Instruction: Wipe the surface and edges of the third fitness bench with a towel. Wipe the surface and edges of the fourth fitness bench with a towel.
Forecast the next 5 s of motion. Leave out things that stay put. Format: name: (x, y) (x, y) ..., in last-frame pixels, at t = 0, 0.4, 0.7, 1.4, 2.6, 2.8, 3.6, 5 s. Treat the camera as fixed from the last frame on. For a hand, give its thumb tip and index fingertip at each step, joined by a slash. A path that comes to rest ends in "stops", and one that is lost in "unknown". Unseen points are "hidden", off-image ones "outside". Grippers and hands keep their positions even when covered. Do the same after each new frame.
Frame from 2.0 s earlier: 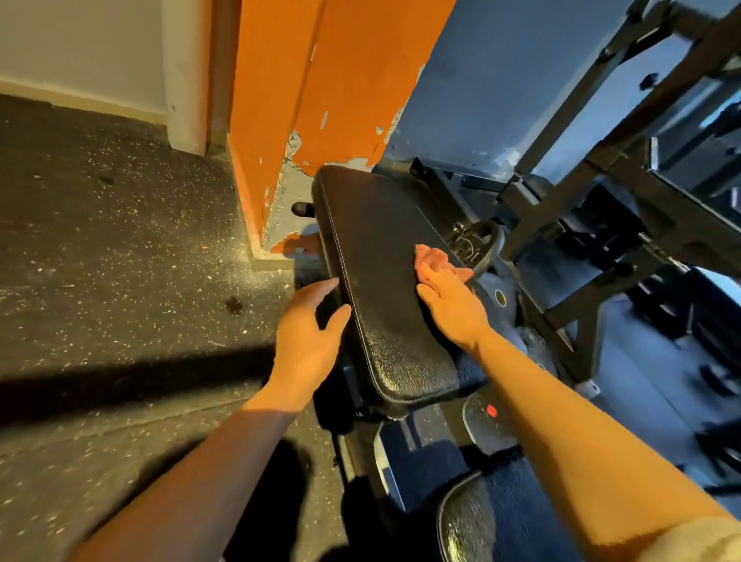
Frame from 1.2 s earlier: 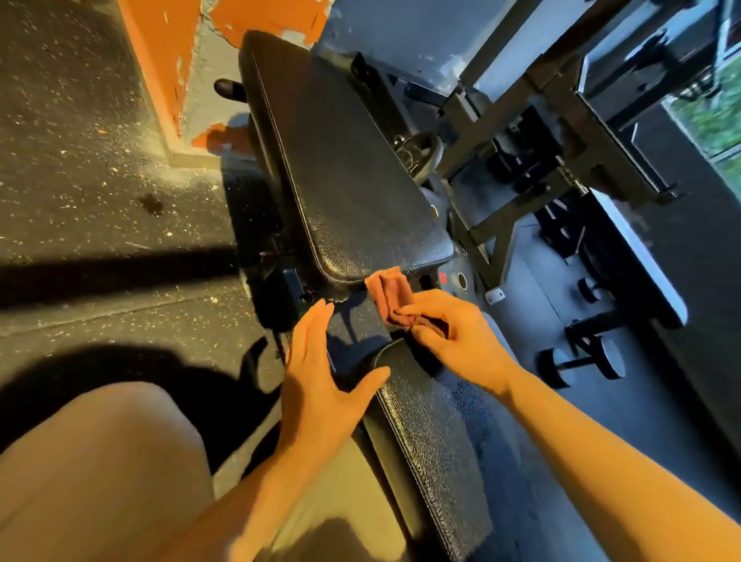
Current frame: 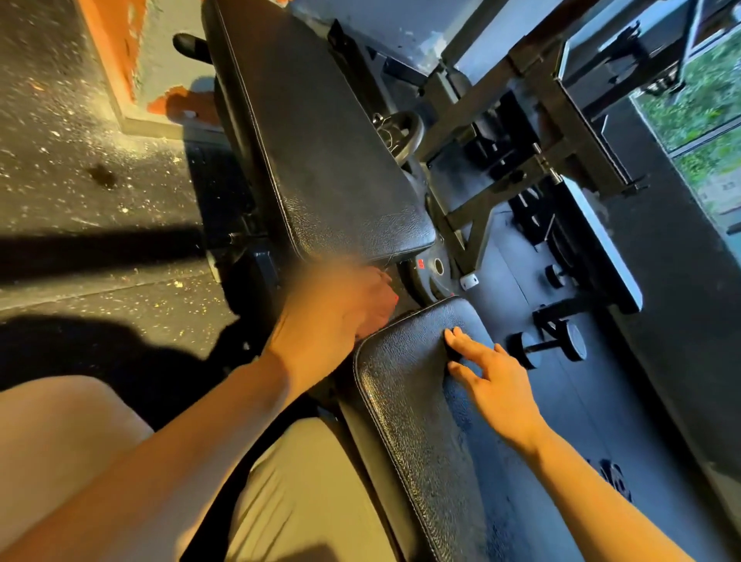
reddish-brown towel: (373, 304) (350, 323) (385, 306) (378, 306) (395, 302) (348, 326) (516, 414) outside
left hand: (353, 314)/(373, 277) (350, 336)/(368, 326) (379, 321)/(397, 308) (371, 320)/(390, 307) (374, 317)/(397, 313) (344, 328)/(366, 324) (405, 378)/(425, 338) outside
right hand: (447, 362)/(442, 326) (451, 369)/(443, 324) (454, 367)/(440, 328) (460, 375)/(440, 327) (453, 363)/(438, 324) (451, 361)/(437, 323) (487, 421)/(529, 371) outside

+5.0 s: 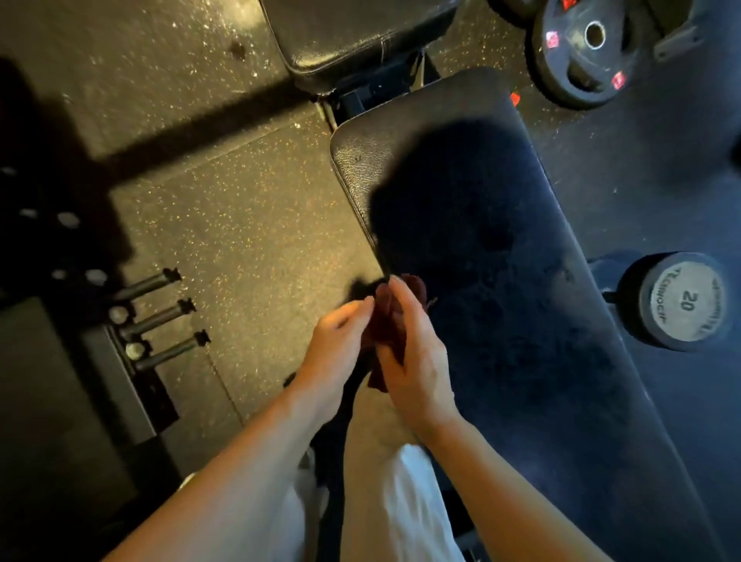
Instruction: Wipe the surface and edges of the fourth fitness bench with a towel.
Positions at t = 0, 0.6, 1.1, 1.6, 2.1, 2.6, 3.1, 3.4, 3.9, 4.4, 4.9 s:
reddish-brown towel: (391, 322) outside hidden hidden hidden outside outside outside outside outside outside
left hand: (373, 304)/(394, 305) outside unknown
right hand: (382, 338)/(389, 281) outside unknown

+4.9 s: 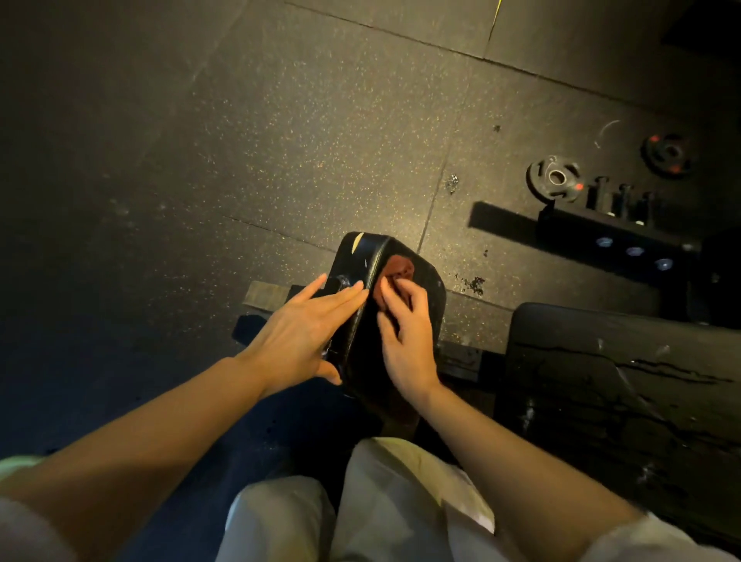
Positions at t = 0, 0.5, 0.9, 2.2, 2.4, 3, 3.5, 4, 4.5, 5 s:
reddish-brown towel: (395, 279) (390, 287) (388, 299) (419, 275) (405, 283) (421, 274) (417, 276) (399, 319) (398, 341) (412, 366)
left hand: (335, 388)/(361, 291) (343, 381)/(361, 299) (348, 388)/(366, 302) (363, 386)/(396, 299) (367, 384)/(398, 297) (367, 388)/(393, 303) (367, 388)/(393, 301) (368, 389)/(384, 297) (364, 397)/(347, 357) (362, 424)/(354, 391)
right hand: (379, 313)/(378, 281) (376, 319)/(377, 288) (377, 334)/(377, 302) (410, 299)/(407, 273) (387, 307)/(385, 275) (413, 304)/(409, 273) (407, 302)/(403, 274) (382, 351)/(382, 321) (385, 380)/(382, 349) (401, 398)/(397, 369)

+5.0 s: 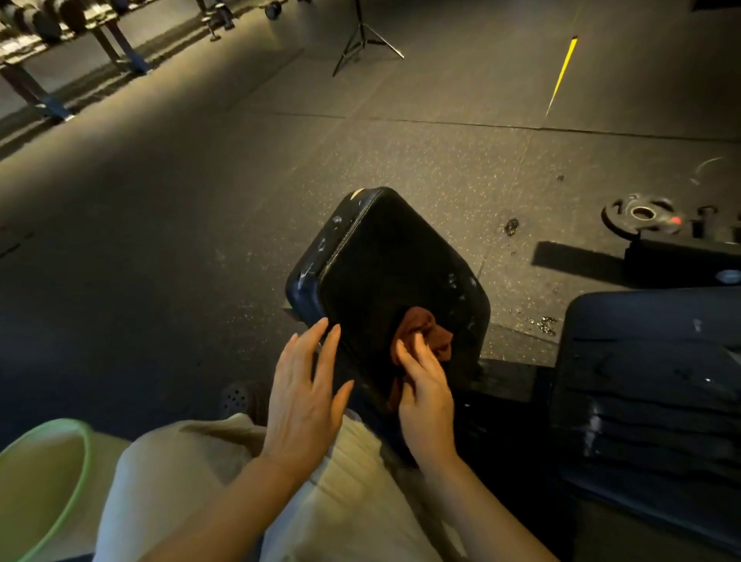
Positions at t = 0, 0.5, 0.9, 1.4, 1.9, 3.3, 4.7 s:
reddish-brown towel: (420, 338) (410, 375) (415, 376) (433, 405) (458, 404) (468, 401) (475, 306)
left hand: (349, 390)/(332, 326) (357, 411)/(354, 356) (354, 455)/(380, 395) (359, 463)/(387, 404) (369, 452)/(392, 410) (378, 458)/(404, 411) (425, 357)/(439, 311)
right hand: (407, 380)/(402, 339) (402, 385)/(412, 357) (405, 399)/(404, 374) (424, 417)/(426, 393) (451, 423)/(452, 399) (463, 418)/(465, 392) (464, 324)/(466, 299)

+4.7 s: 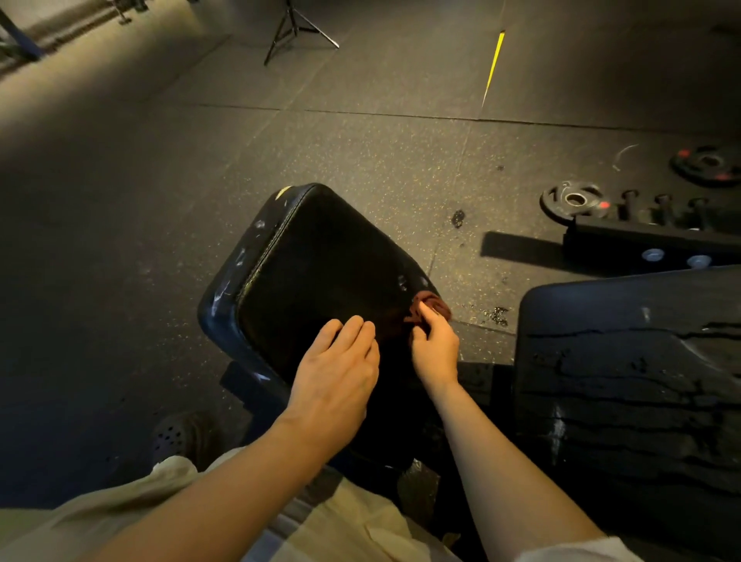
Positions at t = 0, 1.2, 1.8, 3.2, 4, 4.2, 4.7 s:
reddish-brown towel: (428, 308) (439, 287) (429, 287) (340, 333) (417, 281) (370, 233) (405, 265)
left hand: (377, 376)/(389, 322) (357, 401)/(368, 345) (376, 374)/(385, 338) (339, 432)/(345, 397) (355, 384)/(361, 349) (357, 375)/(361, 345) (363, 375)/(365, 345)
right hand: (418, 329)/(419, 301) (433, 307)/(431, 288) (425, 294)/(426, 269) (344, 342)/(343, 307) (412, 292)/(420, 271) (372, 265)/(366, 225) (395, 288)/(404, 261)

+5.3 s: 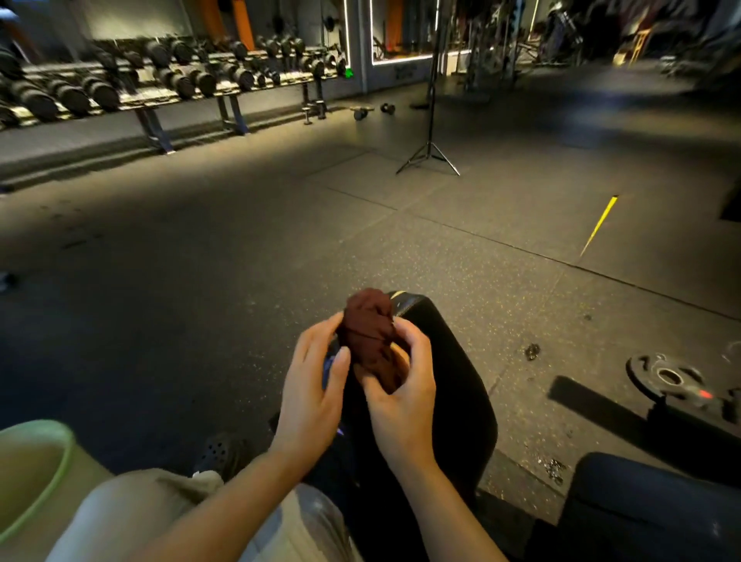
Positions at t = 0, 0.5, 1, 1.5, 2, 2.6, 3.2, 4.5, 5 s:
reddish-brown towel: (372, 334) (390, 302) (376, 310) (381, 305) (402, 295) (345, 333) (310, 374) (310, 432) (323, 471)
left hand: (345, 350)/(345, 314) (376, 302)/(394, 282) (366, 327)/(383, 313) (377, 320)/(391, 307) (395, 302)/(411, 285) (343, 345)/(358, 323) (322, 366)/(318, 332) (310, 418)/(301, 393) (337, 467)/(324, 442)
right hand: (362, 364)/(383, 320) (414, 319)/(421, 295) (415, 332)/(415, 298) (419, 328)/(414, 298) (419, 327)/(414, 298) (394, 331)/(389, 312) (397, 334)/(390, 310) (395, 349)/(392, 317) (363, 391)/(362, 352)

